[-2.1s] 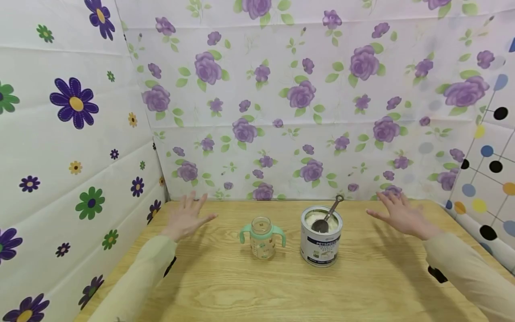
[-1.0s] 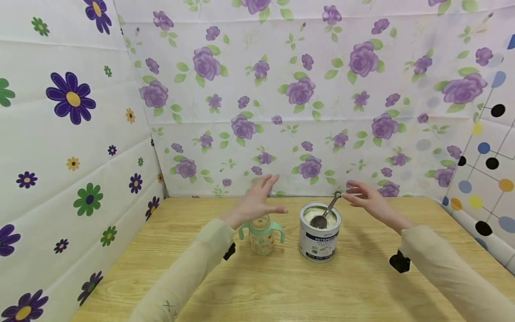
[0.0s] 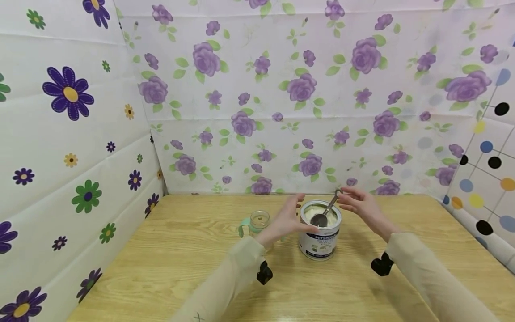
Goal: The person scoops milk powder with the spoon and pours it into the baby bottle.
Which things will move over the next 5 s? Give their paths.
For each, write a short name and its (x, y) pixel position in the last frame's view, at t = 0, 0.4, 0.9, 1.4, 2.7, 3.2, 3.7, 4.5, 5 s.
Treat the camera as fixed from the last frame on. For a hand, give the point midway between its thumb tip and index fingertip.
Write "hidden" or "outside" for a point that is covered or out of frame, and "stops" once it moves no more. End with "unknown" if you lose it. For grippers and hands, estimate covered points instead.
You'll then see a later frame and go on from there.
dark brown long-handled spoon: (327, 210) (327, 210) (326, 210) (326, 211) (335, 196) (335, 194) (328, 197) (322, 206) (325, 208)
right hand: (335, 190) (334, 190) (332, 190) (332, 190) (341, 181) (341, 177) (332, 184) (325, 195) (329, 196)

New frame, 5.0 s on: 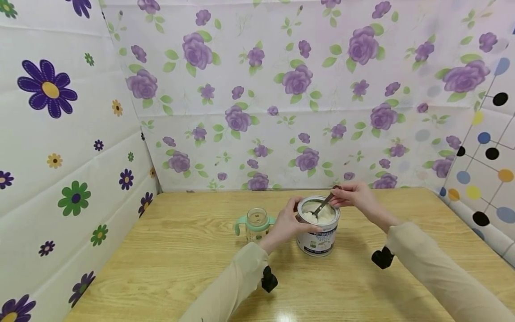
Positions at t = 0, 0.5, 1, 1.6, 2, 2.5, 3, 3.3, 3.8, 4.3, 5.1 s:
dark brown long-handled spoon: (323, 204) (329, 198) (330, 197) (331, 198) (330, 197) (333, 197) (332, 198) (332, 197) (333, 194) (334, 190) (319, 182)
left hand: (309, 211) (309, 211) (308, 210) (308, 210) (308, 210) (309, 210) (308, 210) (308, 210) (306, 209) (297, 196) (261, 182)
right hand: (326, 192) (336, 186) (339, 184) (340, 184) (339, 184) (342, 183) (342, 184) (341, 183) (343, 182) (346, 178) (332, 171)

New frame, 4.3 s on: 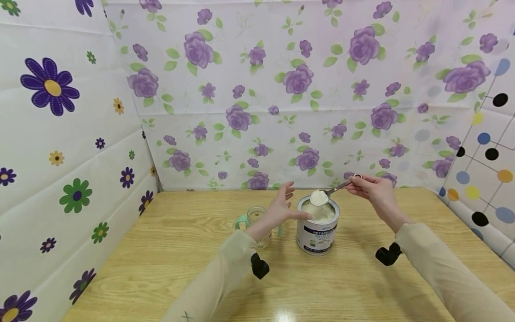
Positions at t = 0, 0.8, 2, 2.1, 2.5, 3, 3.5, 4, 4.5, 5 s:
dark brown long-handled spoon: (334, 190) (320, 182) (288, 186) (287, 186) (281, 190) (277, 193) (273, 195) (268, 197) (267, 201) (266, 204)
left hand: (297, 195) (262, 181) (252, 212) (253, 213) (254, 216) stops
right hand: (346, 177) (332, 170) (300, 173) (298, 173) (292, 176) (289, 178) (283, 179) (277, 180) (271, 185) (271, 189)

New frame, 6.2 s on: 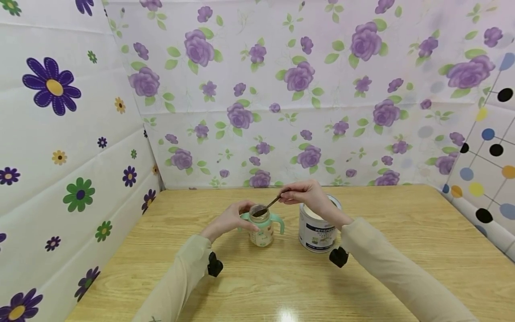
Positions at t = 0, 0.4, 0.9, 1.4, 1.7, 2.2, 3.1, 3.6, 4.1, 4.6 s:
dark brown long-handled spoon: (271, 204) (271, 198) (274, 193) (281, 188) (294, 180) (318, 177) (329, 190) (333, 193) (332, 196) (329, 204)
left hand: (257, 216) (257, 216) (257, 216) (256, 213) (256, 204) (270, 196) (300, 201) (307, 206) (310, 208) (311, 208)
right hand: (278, 192) (279, 186) (284, 179) (293, 174) (307, 169) (331, 165) (339, 178) (342, 180) (339, 182) (334, 189)

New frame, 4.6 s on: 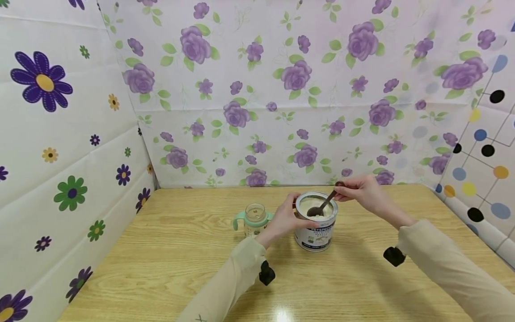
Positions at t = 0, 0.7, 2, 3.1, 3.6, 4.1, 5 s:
dark brown long-handled spoon: (325, 203) (322, 207) (327, 195) (327, 195) (328, 195) (330, 194) (326, 183)
left hand: (307, 208) (307, 209) (307, 208) (307, 208) (307, 208) (306, 207) (290, 192)
right hand: (330, 189) (325, 192) (333, 182) (334, 182) (336, 181) (340, 181) (339, 172)

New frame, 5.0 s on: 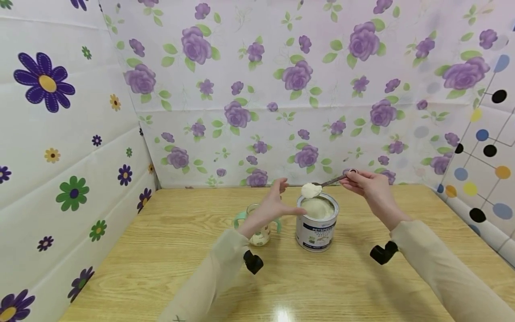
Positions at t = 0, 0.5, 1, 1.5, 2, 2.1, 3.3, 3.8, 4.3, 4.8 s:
dark brown long-handled spoon: (327, 183) (314, 179) (300, 180) (290, 183) (281, 188) (280, 189) (270, 193) (267, 195) (266, 199) (266, 200)
left hand: (292, 192) (267, 185) (253, 192) (250, 206) (253, 213) stops
right hand: (341, 172) (328, 168) (313, 168) (303, 171) (293, 175) (292, 176) (279, 177) (275, 179) (273, 183) (272, 186)

